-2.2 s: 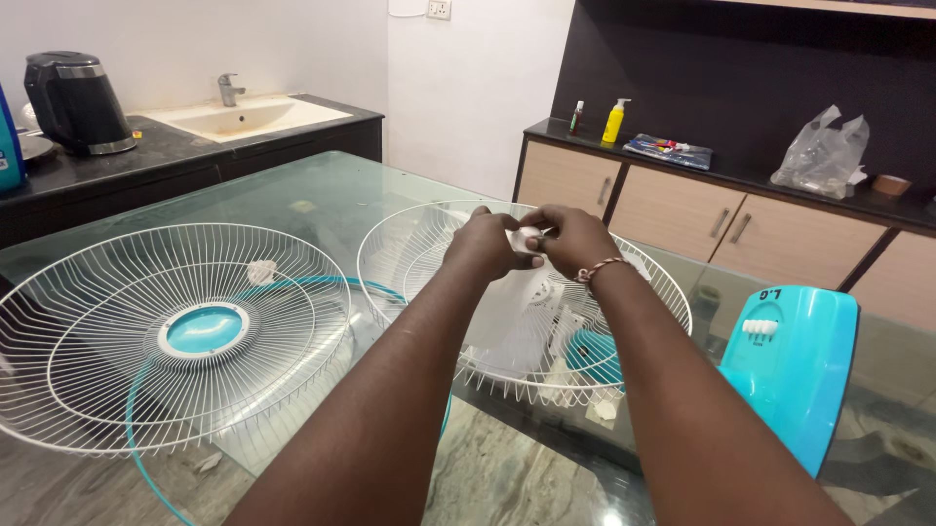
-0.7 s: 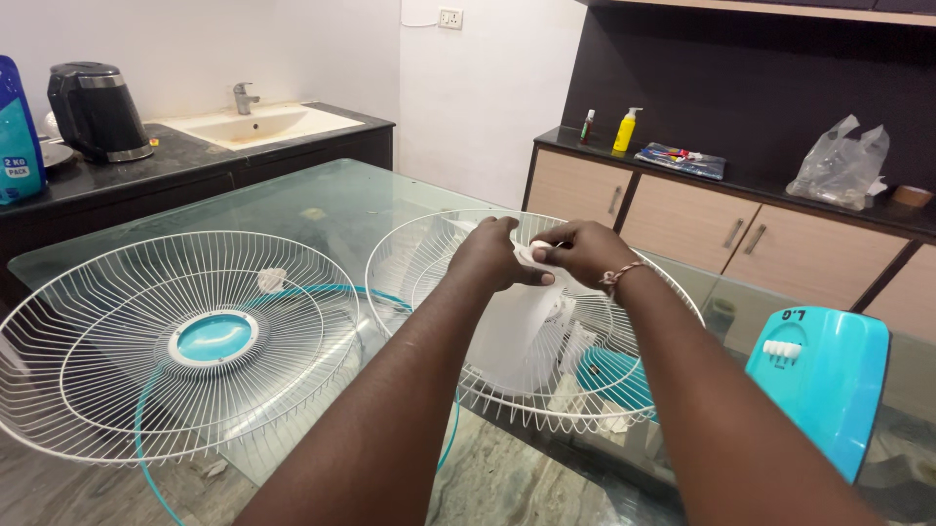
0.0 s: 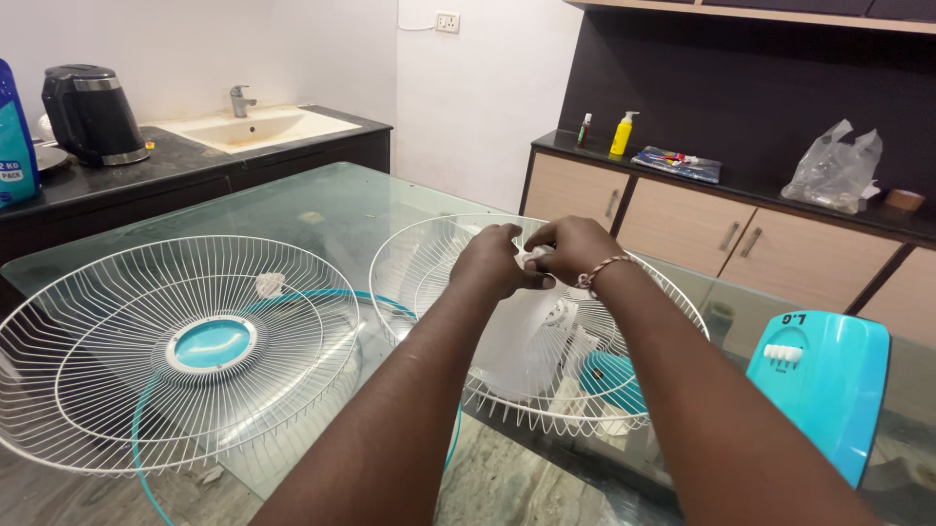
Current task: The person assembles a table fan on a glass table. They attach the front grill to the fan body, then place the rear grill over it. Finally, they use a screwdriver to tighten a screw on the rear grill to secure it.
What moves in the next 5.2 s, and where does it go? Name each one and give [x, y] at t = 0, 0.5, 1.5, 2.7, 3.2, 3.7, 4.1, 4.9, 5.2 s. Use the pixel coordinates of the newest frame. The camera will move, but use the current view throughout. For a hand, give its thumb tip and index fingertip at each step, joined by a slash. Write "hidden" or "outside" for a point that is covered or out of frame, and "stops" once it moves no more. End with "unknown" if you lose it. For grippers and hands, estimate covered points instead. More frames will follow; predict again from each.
white wire front grill with teal center: [211, 345] [211, 345] [211, 345] [211, 345] [211, 345] [211, 345] [211, 345] [209, 358] [189, 365]
white blade cap nut: [540, 254] [538, 250] [544, 253] [536, 254] [545, 252] [557, 268] [531, 313] stops
white three-blade fan propeller: [532, 289] [532, 284] [537, 283] [532, 285] [540, 283] [545, 293] [505, 299] [543, 316] [543, 316]
left hand: [554, 288]/[513, 228] [552, 287]/[518, 231] [555, 284]/[520, 237] [550, 287]/[518, 236] [556, 286]/[523, 240] [546, 292]/[524, 243] [488, 297]/[477, 255] [294, 447]/[280, 442] [270, 404]/[265, 408]
right hand: [530, 264]/[531, 248] [533, 257]/[536, 245] [546, 261]/[531, 251] [529, 255]/[553, 256] [548, 257]/[541, 244] [547, 274]/[541, 244] [518, 294]/[519, 251] [313, 406]/[294, 374] [309, 425]/[288, 373]

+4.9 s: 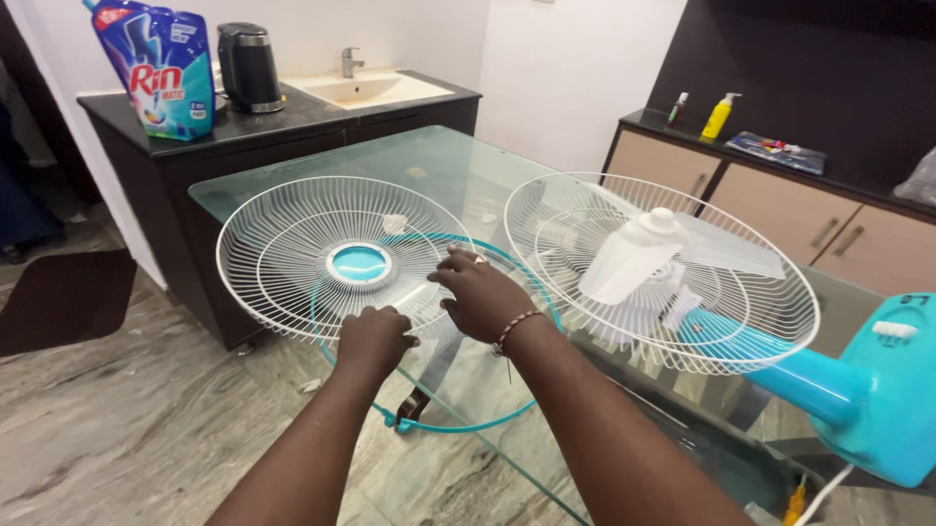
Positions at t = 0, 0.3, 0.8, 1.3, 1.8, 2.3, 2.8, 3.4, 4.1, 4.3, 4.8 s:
white wire front grill with teal center: [358, 264] [355, 263] [355, 191] [349, 119] [349, 140] [341, 181] [381, 252] [392, 253] stops
teal plastic rim ring: [436, 333] [436, 333] [436, 333] [436, 333] [449, 303] [533, 175] [440, 56] [478, 134] [637, 238] [641, 248] [638, 257]
left hand: [416, 343]/[404, 339] [408, 302]/[403, 305] [395, 206]/[387, 208] [291, 98]/[318, 104] [382, 173]/[375, 171] [383, 221]/[370, 214] [432, 299]/[421, 297] [460, 255]/[454, 253] [505, 211]/[487, 208] [507, 238]/[499, 229] [513, 236]/[482, 208]
right hand: [444, 306]/[430, 280] [438, 321]/[424, 280] [412, 270]/[410, 186] [425, 320]/[432, 288] [464, 382]/[461, 382] [472, 223]/[465, 205] [452, 158]/[442, 148] [535, 191]/[520, 180] [656, 324]/[645, 310] [662, 338]/[645, 318] [664, 365]/[650, 339]

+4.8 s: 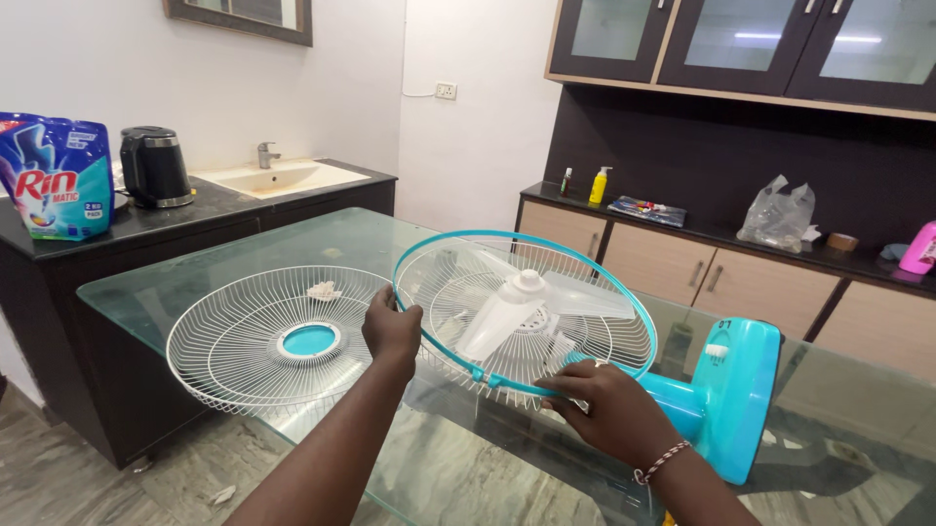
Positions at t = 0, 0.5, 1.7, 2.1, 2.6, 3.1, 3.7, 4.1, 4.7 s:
teal plastic rim ring: [524, 314] [521, 314] [517, 312] [517, 316] [515, 313] [509, 319] [506, 330] [517, 338] [516, 344]
left hand: [417, 308]/[388, 285] [406, 304]/[396, 280] [405, 307]/[384, 287] [404, 315]/[381, 288] [403, 311]/[380, 287] [393, 268]/[384, 273] [413, 244]/[413, 243] [413, 252]/[413, 263] [461, 231]/[459, 239]
right hand: [548, 407]/[534, 385] [546, 401]/[529, 380] [630, 329]/[652, 322] [645, 330]/[645, 333] [640, 328]/[642, 336] [638, 334]/[644, 335] [629, 311]/[647, 335] [605, 262]/[605, 265] [599, 264]/[602, 274]

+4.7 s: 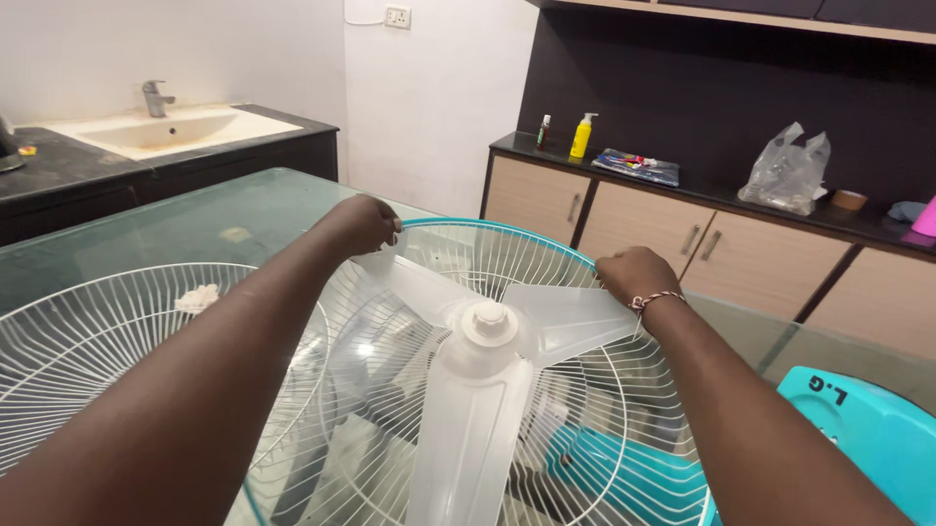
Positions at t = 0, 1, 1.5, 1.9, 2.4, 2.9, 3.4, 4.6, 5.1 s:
white wire front grill with teal center: [124, 365] [124, 365] [124, 365] [124, 365] [124, 365] [124, 365] [124, 365] [136, 425] [36, 410]
teal plastic rim ring: [480, 394] [492, 394] [493, 393] [491, 393] [491, 395] [486, 400] [490, 393] [482, 488] [482, 488]
left hand: [400, 223]/[399, 235] [416, 242]/[408, 245] [410, 245]/[391, 256] [411, 246]/[398, 260] [414, 239]/[402, 260] [409, 249]/[400, 249] [354, 215]/[337, 234] outside/[197, 520] [39, 431]/[44, 422]
right hand: [600, 270]/[602, 281] [573, 259]/[576, 262] [559, 257]/[569, 259] [560, 262]/[570, 270] [568, 258]/[564, 271] [563, 267]/[574, 262] [562, 256]/[581, 255] [152, 458]/[165, 426] [100, 471]/[56, 364]

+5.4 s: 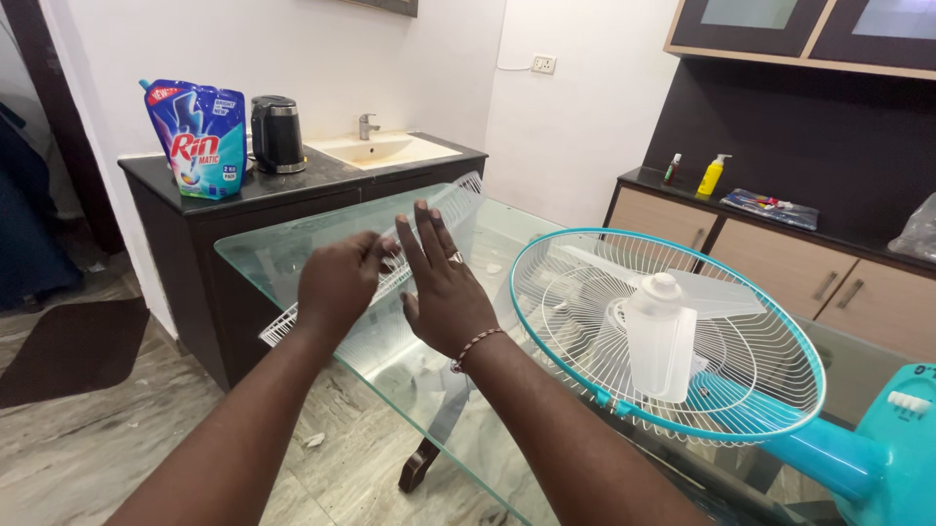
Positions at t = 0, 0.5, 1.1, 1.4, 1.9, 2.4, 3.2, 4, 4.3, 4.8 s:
white wire front grill with teal center: [388, 260] [412, 169] [500, 106] [590, 165] [669, 255] [665, 294] [667, 297] [664, 296] stops
teal plastic rim ring: [665, 332] [665, 332] [665, 332] [665, 332] [665, 332] [665, 332] [661, 341] [659, 340] [656, 341] [647, 342]
left hand: [386, 239]/[389, 249] [295, 137]/[335, 161] [314, 136]/[357, 132] [424, 189]/[472, 176] [504, 257]/[541, 246] [522, 275]/[549, 288] [532, 297]/[536, 309] [534, 291]/[538, 296] [536, 285]/[532, 297] [531, 293]/[518, 301]
right hand: [404, 298]/[402, 218] [397, 307]/[408, 219] [519, 264]/[562, 183] [621, 280]/[629, 221] [718, 321]/[695, 289] [714, 341]/[690, 320] [679, 391]/[696, 330] [690, 391]/[701, 333] [692, 390]/[708, 338] [696, 395]/[705, 345]

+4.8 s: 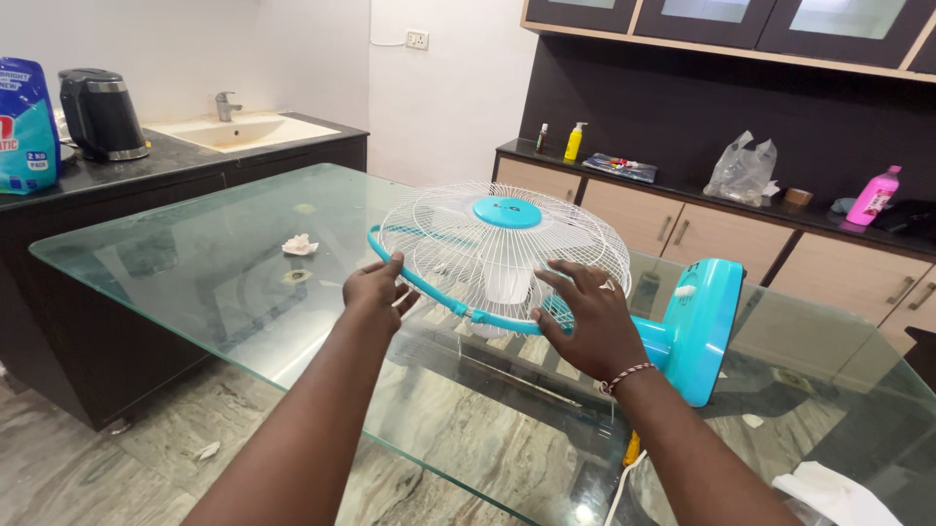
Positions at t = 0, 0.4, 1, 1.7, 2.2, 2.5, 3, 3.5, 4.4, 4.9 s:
teal plastic rim ring: [496, 279] [496, 279] [503, 270] [499, 268] [498, 265] [496, 267] [499, 265] [499, 265] [478, 269] [480, 281]
left hand: [401, 253]/[391, 264] [397, 259]/[389, 270] [397, 262]/[387, 271] [388, 256]/[384, 264] [385, 257]/[382, 266] [372, 258]/[380, 260] [378, 252]/[383, 258] [385, 250]/[387, 262] [395, 264]/[394, 263] [406, 280]/[410, 280]
right hand: [535, 316]/[539, 274] [637, 284]/[632, 304] [630, 287]/[637, 295] [625, 284]/[631, 292] [628, 281]/[632, 287] [625, 287]/[627, 291] [627, 284]/[631, 290] [631, 289]/[634, 294] [453, 304]/[450, 259] [483, 318]/[473, 278]

